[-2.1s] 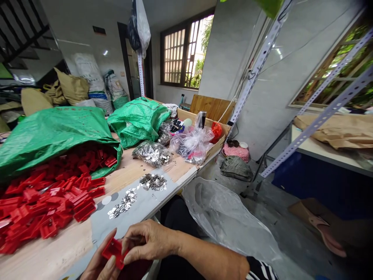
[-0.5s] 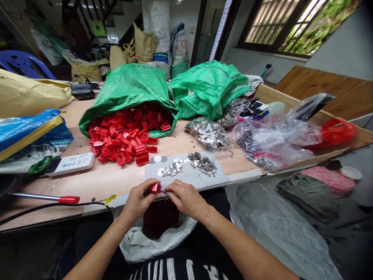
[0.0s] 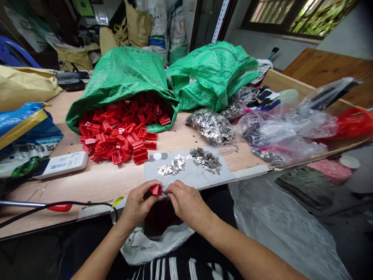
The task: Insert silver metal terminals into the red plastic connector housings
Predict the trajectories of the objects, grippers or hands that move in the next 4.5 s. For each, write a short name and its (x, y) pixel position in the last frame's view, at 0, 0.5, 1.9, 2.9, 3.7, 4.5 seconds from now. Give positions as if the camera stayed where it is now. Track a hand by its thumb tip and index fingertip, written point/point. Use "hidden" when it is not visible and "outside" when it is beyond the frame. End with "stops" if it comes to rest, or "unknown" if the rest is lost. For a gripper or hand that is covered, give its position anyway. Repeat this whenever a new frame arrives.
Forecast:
red plastic connector housing: (156, 190) (155, 190) (155, 196) (155, 198) (159, 213) (164, 216)
small yellow-handled screwdriver: (166, 193) (166, 192) (166, 199) (166, 201) hidden hidden
left hand: (159, 194)/(160, 184) (160, 195)/(160, 185) (160, 202)/(158, 190) (160, 203)/(159, 193) (153, 202)/(159, 204) (160, 208)/(161, 212)
right hand: (170, 193)/(166, 193) (170, 193)/(167, 194) (170, 200)/(168, 199) (168, 202)/(165, 199) (169, 219)/(160, 209) (167, 224)/(166, 212)

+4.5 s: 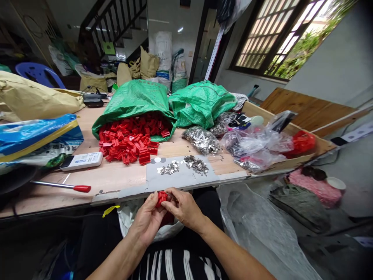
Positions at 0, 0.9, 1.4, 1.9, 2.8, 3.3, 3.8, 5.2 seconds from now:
red plastic connector housing: hidden hidden (147, 202) (159, 216) (160, 212) (164, 208) (161, 207) (159, 206)
small silver metal terminal: hidden hidden hidden hidden (188, 170) (170, 199) (170, 202) (169, 197)
left hand: (159, 192)/(159, 195) (157, 207)/(156, 205) (144, 197)/(154, 199) (157, 209)/(158, 203) (161, 206)/(159, 200) (170, 201)/(170, 202) (172, 206)/(171, 204) (170, 198)/(170, 202)
right hand: (163, 204)/(163, 197) (152, 163)/(149, 156) (151, 191)/(146, 191) (190, 168)/(190, 165) (186, 171)/(188, 173) (173, 201)/(171, 200) (173, 204)/(171, 203) (172, 197)/(172, 200)

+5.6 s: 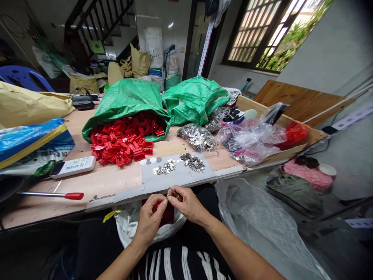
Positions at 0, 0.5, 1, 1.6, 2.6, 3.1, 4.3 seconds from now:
red plastic connector housing: (156, 208) (166, 212) (163, 208) (162, 201) (161, 198) (160, 197) (162, 200)
left hand: (167, 199)/(168, 203) (167, 196)/(166, 201) (165, 192)/(165, 195) (162, 193)/(162, 187) (165, 203)/(161, 190) (165, 202)/(160, 189) (164, 203)/(162, 191)
right hand: (169, 197)/(171, 202) (166, 195)/(167, 197) (167, 199)/(169, 195) (173, 192)/(173, 194) (171, 197)/(168, 199) (170, 197)/(166, 199) (170, 196)/(171, 197)

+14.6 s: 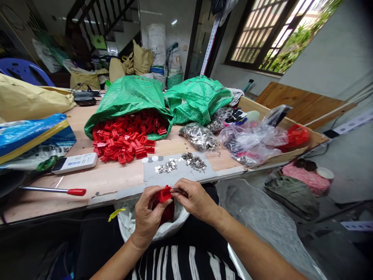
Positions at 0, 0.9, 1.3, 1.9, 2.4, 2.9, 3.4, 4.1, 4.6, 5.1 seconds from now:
red plastic connector housing: (164, 195) (164, 196) (164, 195) (163, 197) (162, 196) (161, 196) (169, 204) hidden hidden hidden
small yellow-handled screwdriver: (177, 192) (178, 193) (183, 190) (180, 190) (176, 189) (182, 185) (182, 191) (176, 192) (176, 192) (186, 190)
left hand: (169, 199)/(163, 189) (167, 200)/(163, 190) (166, 200)/(160, 190) (166, 202)/(163, 191) (164, 200)/(162, 191) (164, 200)/(160, 188) (168, 197)/(168, 195) unknown
right hand: (174, 193)/(174, 197) (174, 194)/(170, 197) (175, 193)/(175, 194) (171, 193)/(174, 198) (168, 192)/(170, 197) (175, 192)/(176, 194) (176, 195)/(175, 197) (175, 200)/(174, 199) (175, 200)/(174, 197) (185, 195)/(183, 195)

